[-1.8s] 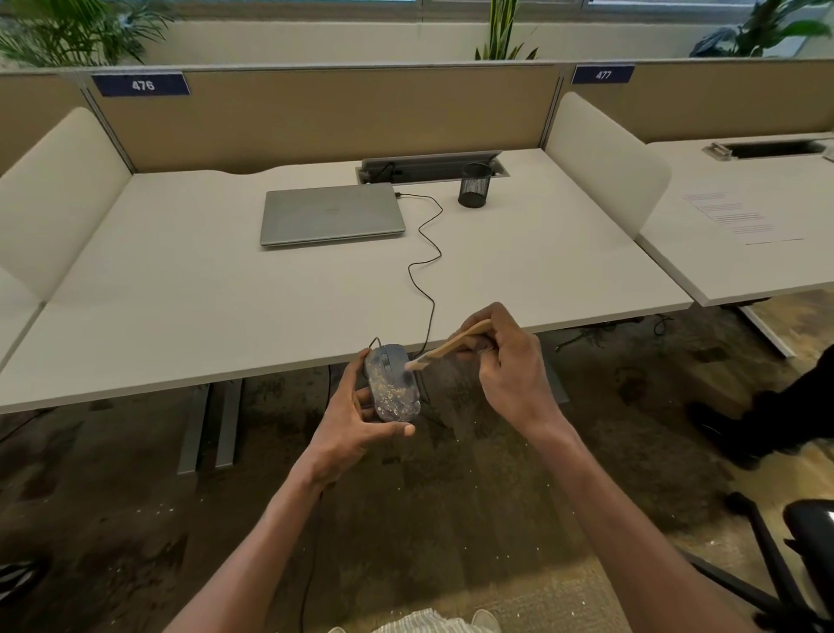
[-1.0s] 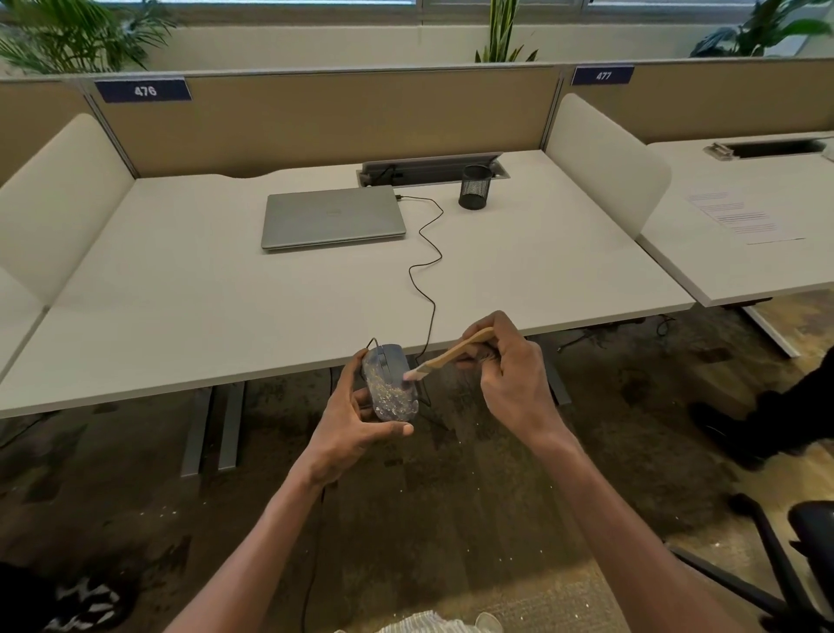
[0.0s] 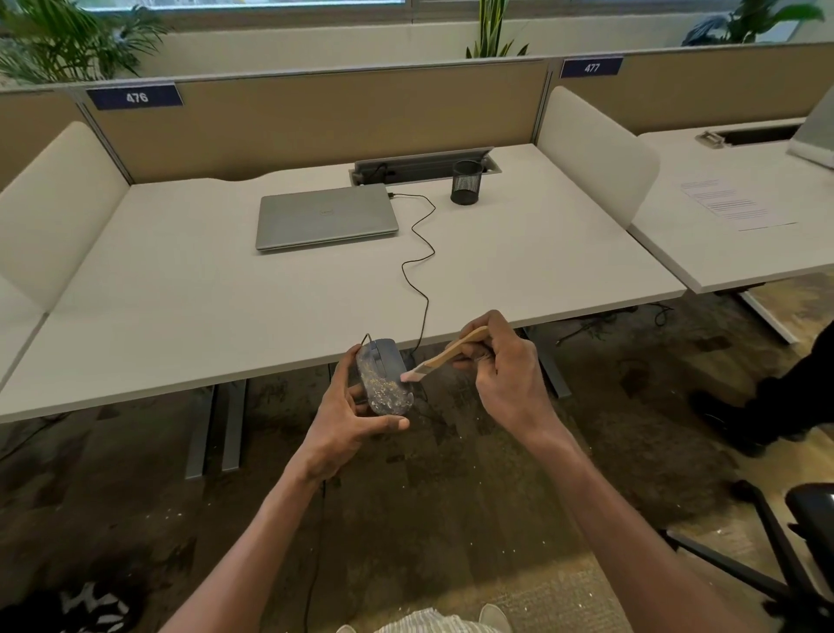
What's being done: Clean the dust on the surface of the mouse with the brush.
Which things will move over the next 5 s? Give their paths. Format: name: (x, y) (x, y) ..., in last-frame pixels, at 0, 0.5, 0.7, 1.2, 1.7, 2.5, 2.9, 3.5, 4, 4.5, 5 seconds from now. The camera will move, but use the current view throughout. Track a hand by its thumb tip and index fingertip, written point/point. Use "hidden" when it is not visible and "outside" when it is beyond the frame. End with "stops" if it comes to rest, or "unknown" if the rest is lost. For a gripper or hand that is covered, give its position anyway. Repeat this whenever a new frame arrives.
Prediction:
small wooden-handled brush: (446, 355) (451, 362) (453, 374) (453, 376) (454, 367) (457, 352) (436, 337) (438, 359) (442, 359) (455, 364) (460, 361)
left hand: (410, 430)/(364, 349) (409, 431)/(364, 349) (407, 431)/(361, 349) (409, 429)/(361, 346) (413, 425)/(363, 341) (416, 418)/(369, 336) stops
right hand: (474, 350)/(466, 334) (476, 357)/(470, 343) (482, 369)/(470, 356) (482, 373)/(472, 359) (481, 365)/(474, 350) (479, 349)/(476, 334) (460, 338)/(450, 320) (459, 356)/(447, 344) (465, 352)/(451, 341) (481, 361)/(467, 350) (483, 360)/(474, 347)

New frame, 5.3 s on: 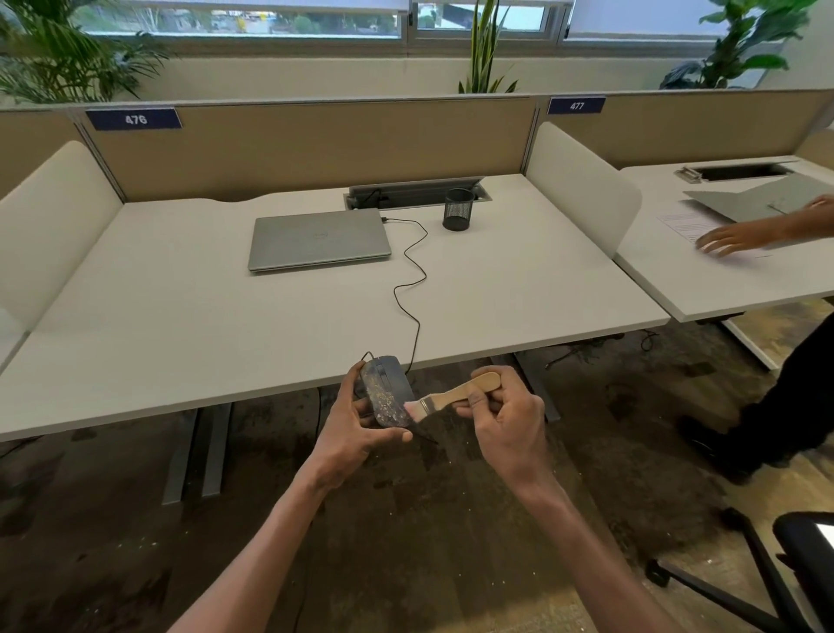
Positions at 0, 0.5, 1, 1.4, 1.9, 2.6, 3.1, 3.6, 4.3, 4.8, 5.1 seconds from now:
small wooden-handled brush: (453, 395) (462, 398) (458, 404) (463, 404) (459, 376) (462, 361) (468, 370) (460, 383) (453, 353) (444, 356) (432, 353)
right hand: (467, 391)/(470, 377) (479, 395)/(483, 380) (476, 404)/(480, 390) (490, 407)/(486, 393) (485, 377)/(482, 368) (481, 360)/(479, 352) (493, 364)/(490, 357) (491, 375)/(482, 371) (484, 345)/(470, 334) (469, 345)/(455, 330) (457, 341)/(442, 329)

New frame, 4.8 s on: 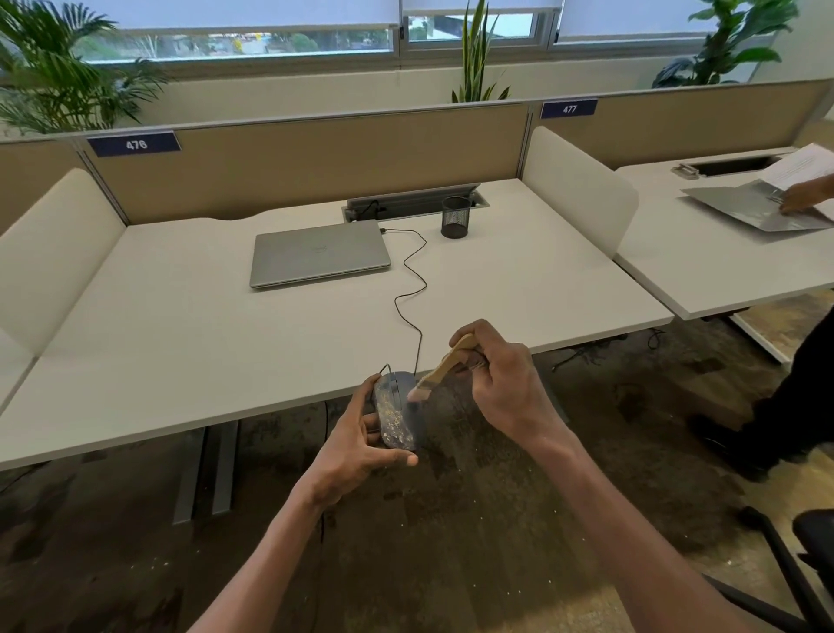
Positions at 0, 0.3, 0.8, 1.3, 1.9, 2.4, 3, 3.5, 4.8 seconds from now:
small wooden-handled brush: (444, 367) (433, 365) (430, 347) (430, 352) (424, 340) (433, 355) (434, 383) (436, 388) (425, 382)
right hand: (470, 355)/(454, 341) (457, 352)/(442, 340) (451, 337)/(439, 321) (454, 337)/(440, 325) (451, 332)/(431, 320) (469, 346)/(445, 337) (465, 375)/(445, 366) (469, 383)/(451, 372) (452, 387)/(437, 371)

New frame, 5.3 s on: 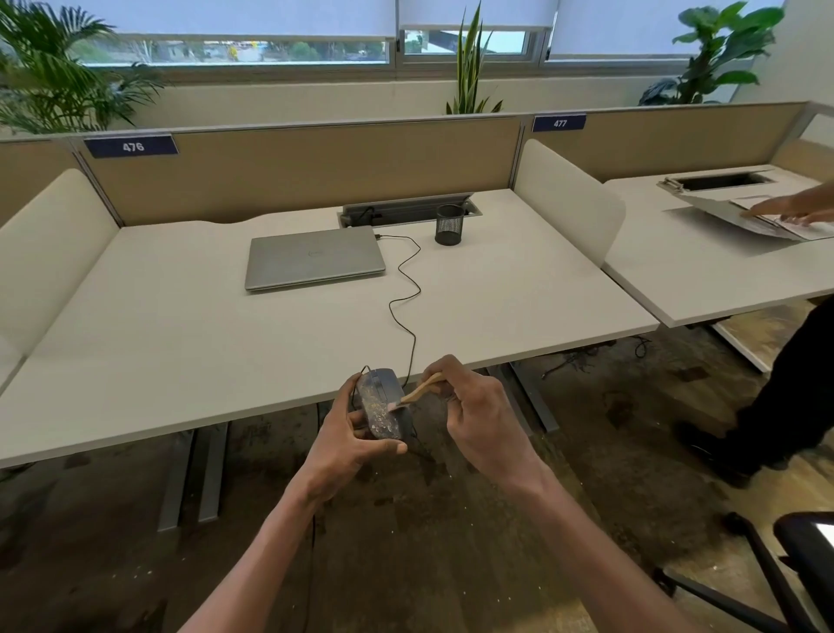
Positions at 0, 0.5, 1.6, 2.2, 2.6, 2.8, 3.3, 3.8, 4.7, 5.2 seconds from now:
small wooden-handled brush: (416, 392) (416, 403) (423, 418) (425, 398) (428, 421) (434, 420) (437, 414) (442, 369) (414, 354) (425, 364)
left hand: (407, 454)/(364, 374) (406, 456)/(361, 376) (394, 446)/(351, 371) (397, 448)/(354, 370) (394, 445)/(347, 368) (398, 444)/(352, 366) (399, 445)/(352, 365) (407, 446)/(367, 365) stops
right hand: (443, 389)/(427, 375) (441, 400)/(426, 388) (445, 414)/(431, 401) (453, 399)/(441, 385) (456, 419)/(441, 408) (461, 423)/(446, 408) (467, 415)/(454, 398) (468, 370)/(464, 357) (438, 348)/(423, 339) (447, 349)/(431, 338)

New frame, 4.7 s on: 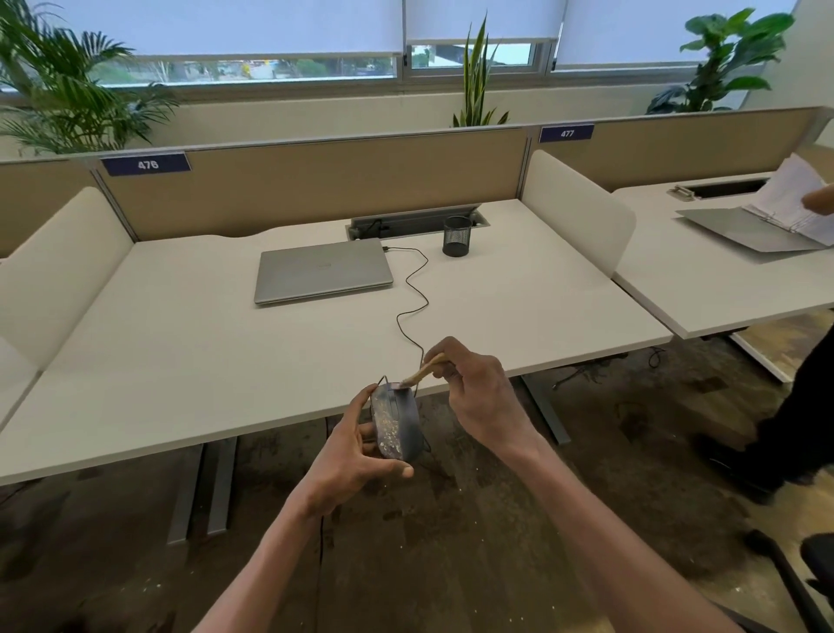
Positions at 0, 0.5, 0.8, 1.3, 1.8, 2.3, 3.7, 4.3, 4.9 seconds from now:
dusty gray wired mouse: (396, 422) (394, 421) (384, 412) (385, 410) (394, 423) (399, 433) (389, 424) (393, 431) (411, 435)
small wooden-handled brush: (421, 372) (432, 383) (426, 399) (437, 399) (441, 372) (439, 374) (449, 408) (438, 378) (439, 375)
left hand: (418, 477)/(377, 387) (414, 475)/(374, 387) (408, 463)/(364, 380) (409, 463)/(367, 379) (412, 478)/(377, 389) (416, 491)/(381, 393) (413, 483)/(371, 390) (415, 490)/(376, 390) (423, 496)/(392, 391)
right hand: (446, 366)/(430, 357) (455, 367)/(438, 356) (456, 392)/(438, 381) (469, 391)/(451, 379) (470, 364)/(458, 353) (464, 366)/(451, 356) (481, 399)/(465, 389) (452, 379)/(447, 369) (422, 378)/(421, 385)

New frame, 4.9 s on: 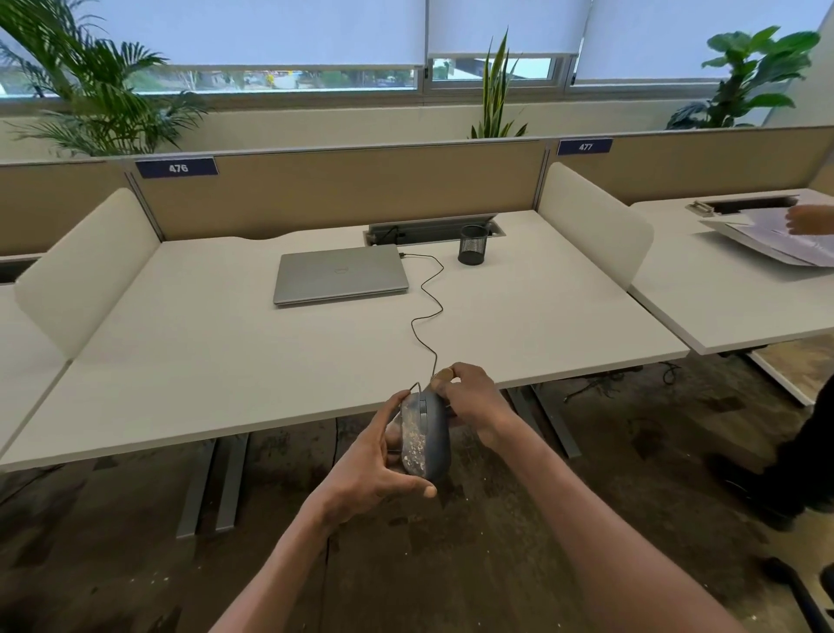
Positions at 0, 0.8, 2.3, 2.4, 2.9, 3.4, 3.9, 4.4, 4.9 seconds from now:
dusty gray wired mouse: (425, 436) (418, 422) (431, 417) (430, 417) (428, 421) (429, 426) (426, 429) (428, 429) (427, 436)
small wooden-handled brush: (453, 378) (458, 378) (484, 402) (484, 403) (497, 416) (518, 377) (500, 373) stops
left hand: (436, 495)/(407, 392) (426, 484)/(397, 384) (441, 456)/(405, 410) (438, 456)/(405, 410) (425, 462)/(395, 412) (423, 464)/(394, 413) (427, 472)/(393, 424) (426, 467)/(399, 412) (420, 474)/(399, 418)
right hand: (437, 381)/(435, 387) (432, 380)/(434, 383) (475, 401)/(476, 398) (475, 401)/(477, 398) (508, 401)/(509, 403) (533, 366)/(537, 361) (517, 363)/(512, 355) (517, 361)/(512, 353) (518, 366)/(510, 340)

